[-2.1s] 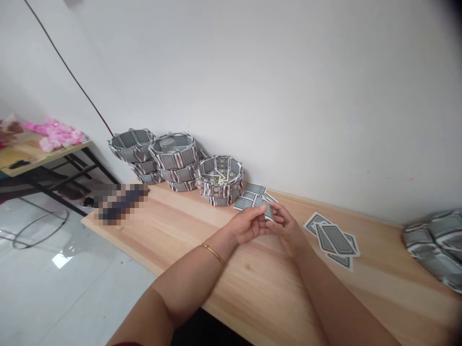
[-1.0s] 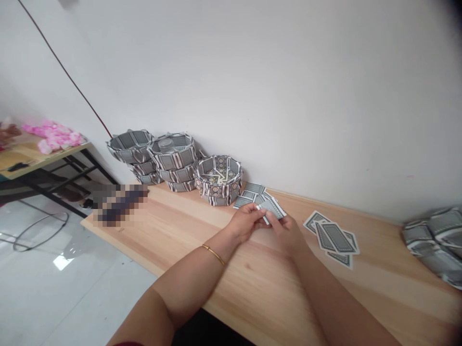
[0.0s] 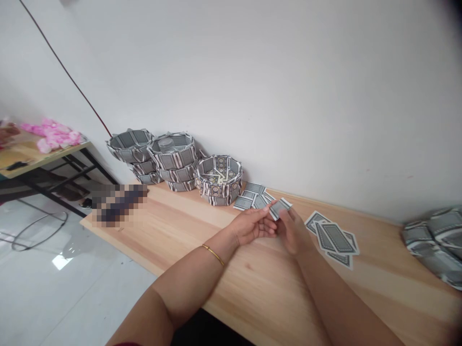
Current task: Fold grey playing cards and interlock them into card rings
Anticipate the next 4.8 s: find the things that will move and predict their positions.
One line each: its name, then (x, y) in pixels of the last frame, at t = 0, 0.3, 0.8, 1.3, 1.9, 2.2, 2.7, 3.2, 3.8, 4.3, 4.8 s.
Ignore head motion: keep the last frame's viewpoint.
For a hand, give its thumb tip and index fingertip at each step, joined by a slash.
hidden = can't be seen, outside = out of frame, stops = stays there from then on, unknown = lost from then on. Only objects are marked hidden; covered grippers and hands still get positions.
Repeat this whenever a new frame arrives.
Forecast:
folded grey playing card piece: (279, 209) (270, 209) (265, 213) (251, 215) (272, 246) (273, 247) (273, 248) (271, 217) (266, 212) (267, 224) (260, 222)
left hand: (269, 207)/(277, 214) (264, 202)/(276, 208) (269, 209)/(275, 212) (244, 205)/(271, 215) (269, 246)/(296, 258) (271, 248)/(298, 259) (267, 248)/(298, 259) (271, 225)/(280, 204) (277, 222)/(270, 202) (270, 208)/(263, 219) (265, 203)/(259, 214)
right hand: (280, 209)/(270, 204) (264, 218)/(266, 201) (262, 222)/(268, 201) (269, 218)/(268, 203) (263, 222)/(262, 214) (264, 218)/(264, 209) (263, 217)/(263, 207) (268, 219)/(266, 209) (274, 212)/(275, 223) (270, 215)/(275, 228) (262, 222)/(268, 235)

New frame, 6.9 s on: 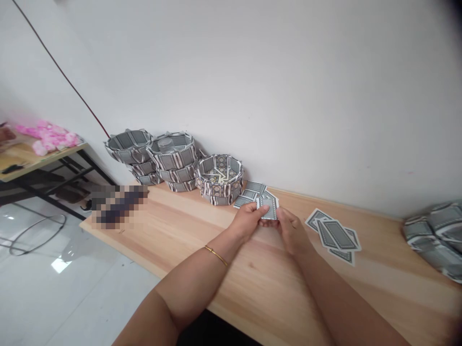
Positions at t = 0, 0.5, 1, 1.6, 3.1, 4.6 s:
folded grey playing card piece: (268, 210) (268, 218) (267, 219) (272, 215) stops
right hand: (277, 209)/(271, 220) (269, 216)/(275, 231) (273, 214)/(271, 226) (279, 207)/(275, 217) (280, 209)/(272, 219) unknown

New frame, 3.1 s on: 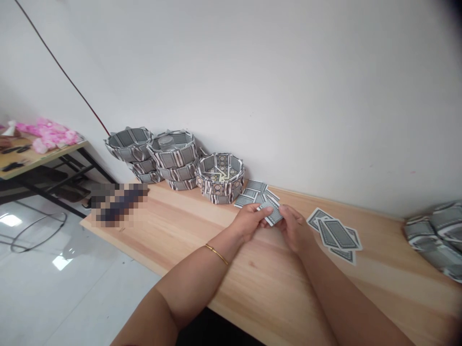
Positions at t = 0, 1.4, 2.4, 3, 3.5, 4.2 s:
left hand: (274, 207)/(271, 215) (277, 212)/(276, 215) (279, 215)/(275, 217) (271, 206)/(270, 212) (274, 208)/(274, 211) (267, 201)/(263, 207)

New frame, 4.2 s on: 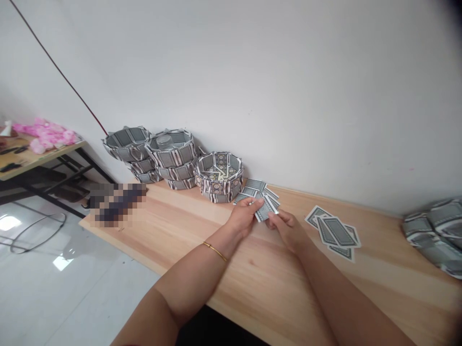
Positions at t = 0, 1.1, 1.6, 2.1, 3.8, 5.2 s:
folded grey playing card piece: (265, 210) (272, 221) (276, 209) (270, 214) (263, 207) (274, 212)
left hand: (266, 200)/(262, 206) (274, 206)/(272, 215) (274, 208)/(266, 215) (271, 205)/(264, 210) (265, 199)/(264, 202) (271, 204)/(265, 215)
right hand: (269, 213)/(274, 227) (271, 222)/(270, 219) (285, 203)/(277, 210) (278, 207)/(274, 219) (269, 214)/(273, 226) unknown

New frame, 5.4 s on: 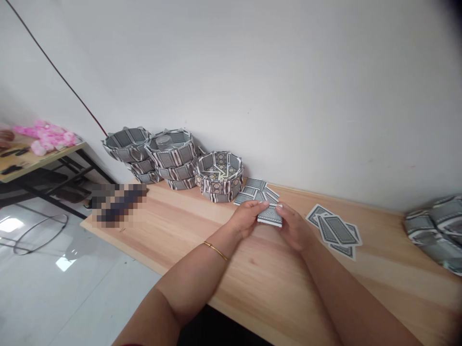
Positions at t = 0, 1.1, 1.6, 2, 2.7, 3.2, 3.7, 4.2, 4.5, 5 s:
folded grey playing card piece: (270, 215) (272, 203) (270, 203) (267, 199) (262, 209) stops
grey-backed spades playing card: hidden hidden hidden hidden hidden (354, 257) (354, 257) (375, 271) (300, 310) (260, 344)
flat grey-backed playing card: (340, 229) (340, 229) (340, 229) (340, 229) (340, 229) (334, 271) (334, 282) (347, 283) stops
left hand: (271, 202)/(272, 209) (269, 200)/(266, 214) (273, 203)/(272, 219) (282, 235)/(283, 219) (274, 221)/(274, 204) (275, 245)/(276, 225) (261, 280)/(262, 257) (260, 280)/(261, 264) (252, 279)/(254, 262) outside/(259, 335)

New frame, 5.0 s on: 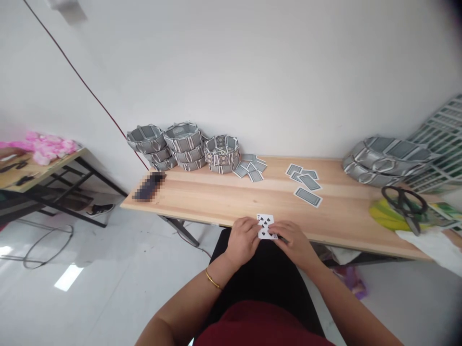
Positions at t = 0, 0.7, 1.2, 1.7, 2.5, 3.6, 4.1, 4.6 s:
left hand: (260, 237)/(265, 228) (264, 224)/(261, 226) (265, 222)/(259, 226) (263, 225)/(259, 228) (262, 220)/(257, 226) (255, 225)/(259, 214) (266, 243)/(269, 227) (264, 242)/(268, 225)
right hand: (273, 237)/(268, 233) (273, 223)/(271, 227) (273, 222)/(271, 226) (273, 226)/(276, 233) (273, 222)/(276, 229) stops

